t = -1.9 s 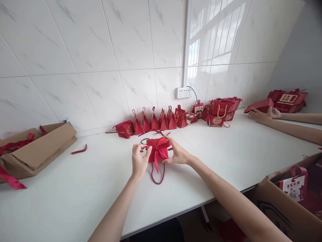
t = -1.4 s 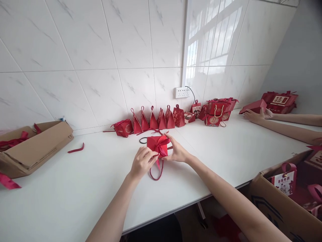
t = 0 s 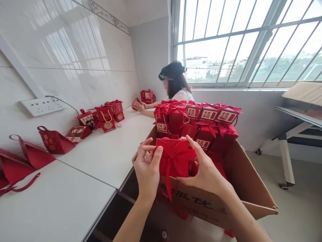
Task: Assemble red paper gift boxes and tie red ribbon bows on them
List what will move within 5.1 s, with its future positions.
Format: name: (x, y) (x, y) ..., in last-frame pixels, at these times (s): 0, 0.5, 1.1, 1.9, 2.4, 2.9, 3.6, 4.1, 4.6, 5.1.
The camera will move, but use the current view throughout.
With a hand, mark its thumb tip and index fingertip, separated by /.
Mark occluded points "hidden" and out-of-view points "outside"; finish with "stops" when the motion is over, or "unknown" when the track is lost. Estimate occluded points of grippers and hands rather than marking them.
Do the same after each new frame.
red gift box with ribbon bow and cord handle: (175, 158) (211, 127) (191, 121) hidden hidden hidden hidden hidden hidden hidden
left hand: (160, 148)/(157, 152) (172, 160)/(175, 161) (173, 168)/(177, 171) (180, 172)/(178, 174) unknown
right hand: (178, 176)/(186, 136) (211, 132)/(218, 114) (191, 121)/(197, 109) unknown

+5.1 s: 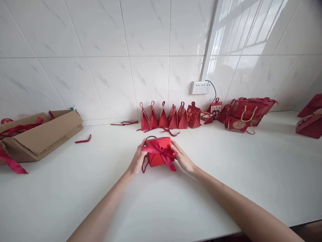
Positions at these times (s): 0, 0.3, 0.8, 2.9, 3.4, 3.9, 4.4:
red gift box with ribbon bow and gold print: (159, 151) (158, 152) (160, 156) (166, 152) (165, 152) stops
left hand: (148, 146)/(149, 140) (150, 144)/(155, 145) (159, 159)/(148, 136) (162, 163)/(156, 177) (157, 163)/(150, 180) (158, 151)/(152, 156) (155, 149)/(150, 156)
right hand: (171, 144)/(165, 140) (173, 144)/(165, 139) (169, 150)/(174, 153) unknown

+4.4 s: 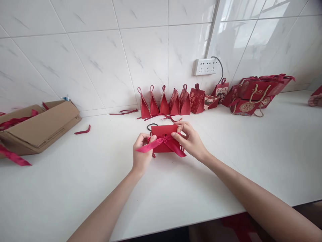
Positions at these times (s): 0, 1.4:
left hand: (156, 136)/(151, 144) (162, 140)/(151, 126)
right hand: (172, 133)/(178, 137) (167, 152)/(158, 153)

